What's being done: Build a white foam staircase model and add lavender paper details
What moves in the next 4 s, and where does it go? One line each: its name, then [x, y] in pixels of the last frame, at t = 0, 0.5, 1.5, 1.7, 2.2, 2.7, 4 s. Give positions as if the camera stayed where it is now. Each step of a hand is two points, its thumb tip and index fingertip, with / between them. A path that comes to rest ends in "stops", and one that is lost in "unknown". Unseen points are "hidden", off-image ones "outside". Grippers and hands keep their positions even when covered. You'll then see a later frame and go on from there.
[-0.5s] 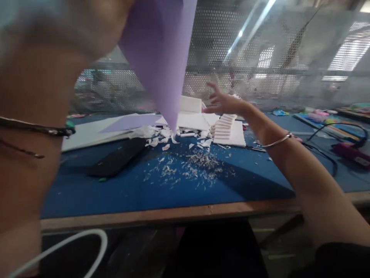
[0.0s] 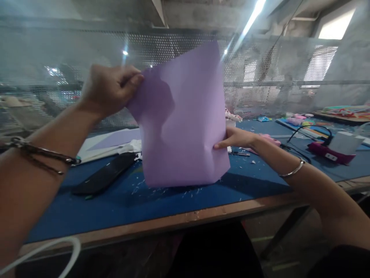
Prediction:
large lavender paper sheet: [182, 120] [182, 153] [200, 169] stops
left hand: [141, 76]/[138, 78] [132, 128]/[140, 123] [189, 191]/[188, 197] [190, 185]/[181, 195] [190, 184]/[180, 192] [186, 184]/[176, 191] [188, 224]/[207, 189]
right hand: [214, 146]/[205, 137] [232, 171]/[223, 172] [226, 184]/[230, 189] [224, 183]/[232, 183] [224, 177]/[230, 178] [224, 178]/[229, 180] [239, 176]/[246, 179]

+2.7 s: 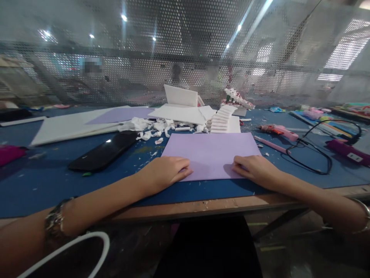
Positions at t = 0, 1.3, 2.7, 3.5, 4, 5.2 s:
large lavender paper sheet: [210, 155] [210, 156] [212, 153] [216, 150] [211, 150] [192, 158]
left hand: [192, 170]/[180, 176] [196, 214]/[216, 178] [221, 183]/[225, 172] [221, 133]/[213, 138] [136, 126]/[129, 131] [207, 130]/[205, 135]
right hand: [233, 168]/[238, 170] [250, 167]/[256, 171] [252, 178]/[243, 172] [255, 137]/[252, 142] [267, 138]/[263, 142] [248, 115]/[239, 117]

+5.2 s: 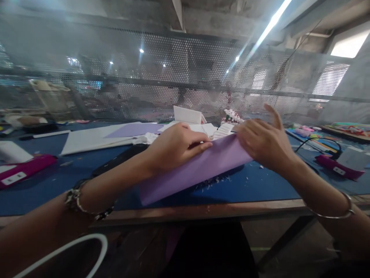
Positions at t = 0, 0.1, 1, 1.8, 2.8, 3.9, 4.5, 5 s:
large lavender paper sheet: [199, 166] [202, 167] [197, 151] [211, 143] [226, 149] [209, 140] [208, 115] [205, 166]
right hand: [241, 135]/[235, 136] [226, 140]/[222, 142] [240, 136]/[236, 129] [240, 122]/[253, 135] [237, 120]/[245, 129] [254, 119]/[258, 127] [270, 109]/[261, 105] [230, 187]/[222, 172]

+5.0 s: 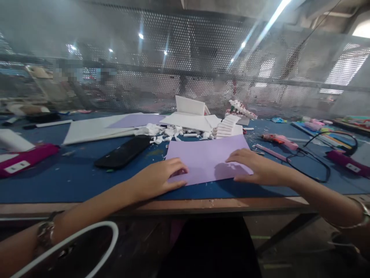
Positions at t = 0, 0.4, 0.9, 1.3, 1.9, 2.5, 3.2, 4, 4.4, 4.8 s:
left hand: [187, 182]/[186, 176] [186, 176]/[176, 183] [185, 175]/[175, 182] [184, 175]/[176, 179] [184, 174]/[181, 174] [181, 211]/[187, 184] [180, 220]/[189, 184] [194, 225]/[205, 184] [200, 225]/[211, 182] [199, 229]/[211, 180]
right hand: [235, 181]/[226, 166] [207, 176]/[212, 176] [206, 175]/[215, 179] [203, 176]/[210, 176] [190, 180]/[198, 175] [193, 177]/[199, 176] [194, 177]/[200, 177] [213, 180]/[216, 171] [233, 177]/[230, 162] [224, 212]/[211, 179]

